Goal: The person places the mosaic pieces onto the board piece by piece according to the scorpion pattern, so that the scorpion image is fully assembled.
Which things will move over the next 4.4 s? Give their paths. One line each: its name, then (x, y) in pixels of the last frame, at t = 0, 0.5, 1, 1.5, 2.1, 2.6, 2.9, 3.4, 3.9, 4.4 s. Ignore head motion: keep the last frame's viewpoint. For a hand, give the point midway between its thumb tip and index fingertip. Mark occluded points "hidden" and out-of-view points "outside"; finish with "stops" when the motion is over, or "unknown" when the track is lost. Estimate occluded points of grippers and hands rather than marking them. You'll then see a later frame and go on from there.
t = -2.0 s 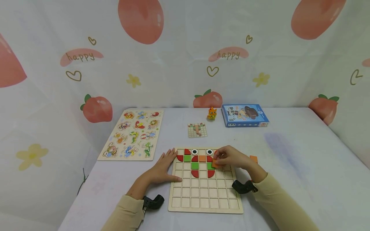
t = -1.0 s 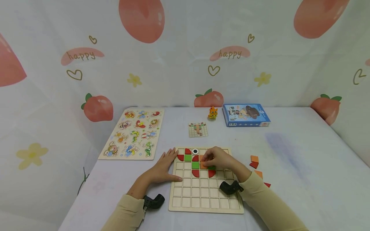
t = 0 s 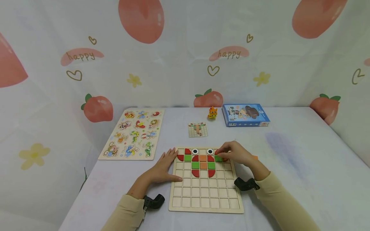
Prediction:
orange square tile: (255, 158) (255, 158) (254, 158) (255, 159) (253, 157) (240, 156) (226, 160) (209, 165) (205, 171) (204, 173)
right hand: (216, 155) (238, 153) (251, 158) (255, 161) (253, 157) (239, 157) (225, 160) (207, 165) (203, 170) (202, 173)

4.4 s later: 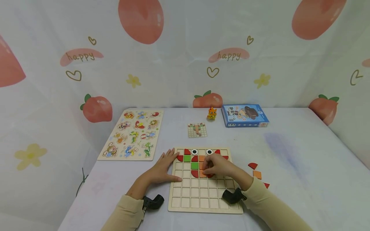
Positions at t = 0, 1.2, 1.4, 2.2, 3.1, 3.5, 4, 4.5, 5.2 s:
orange square tile: (257, 175) (257, 175) (257, 175) (257, 174) (255, 174) (255, 174) (244, 171) (212, 176) (204, 182)
right hand: (202, 173) (239, 165) (245, 167) (253, 174) (252, 176) (254, 177) (240, 173) (209, 176) (201, 183)

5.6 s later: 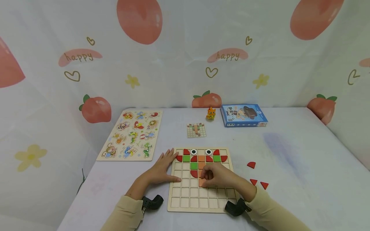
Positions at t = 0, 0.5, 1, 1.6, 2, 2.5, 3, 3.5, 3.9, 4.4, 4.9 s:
red quarter-circle tile: (251, 165) (251, 165) (251, 165) (251, 165) (252, 164) (250, 160) (237, 160) (226, 169) (216, 179) (210, 181) (204, 190)
right hand: (200, 184) (200, 184) (217, 167) (245, 163) (250, 167) (247, 165) (234, 162) (223, 170) (213, 180) (205, 183) (200, 192)

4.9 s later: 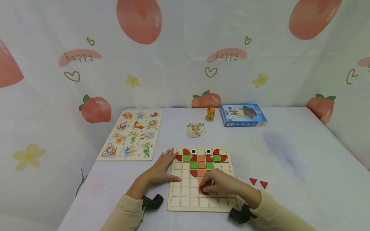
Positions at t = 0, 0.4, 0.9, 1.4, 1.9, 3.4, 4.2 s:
red triangle tile: (253, 182) (253, 182) (253, 182) (253, 182) (253, 182) (253, 180) (242, 176)
right hand: (200, 191) (199, 192) (200, 192) (200, 196) (201, 195) (250, 183) (239, 179)

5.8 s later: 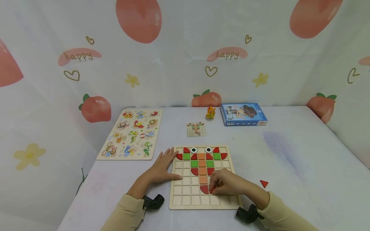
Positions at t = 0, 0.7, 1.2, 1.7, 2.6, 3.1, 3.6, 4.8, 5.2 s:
red triangle tile: (264, 184) (264, 184) (264, 184) (264, 184) (264, 184) (264, 183) (259, 183) (217, 197) (213, 201)
right hand: (210, 195) (209, 194) (209, 195) (220, 187) (254, 183) (263, 185) (258, 186) (217, 197) (215, 202)

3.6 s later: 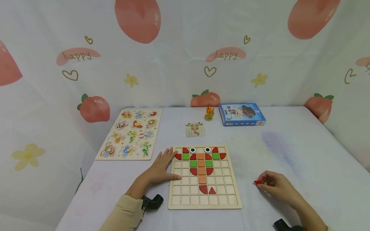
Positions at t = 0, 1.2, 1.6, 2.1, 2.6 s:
red triangle tile: (258, 182) (216, 196) (213, 200) stops
right hand: (256, 186) (216, 197) (214, 202) (210, 203) (209, 202)

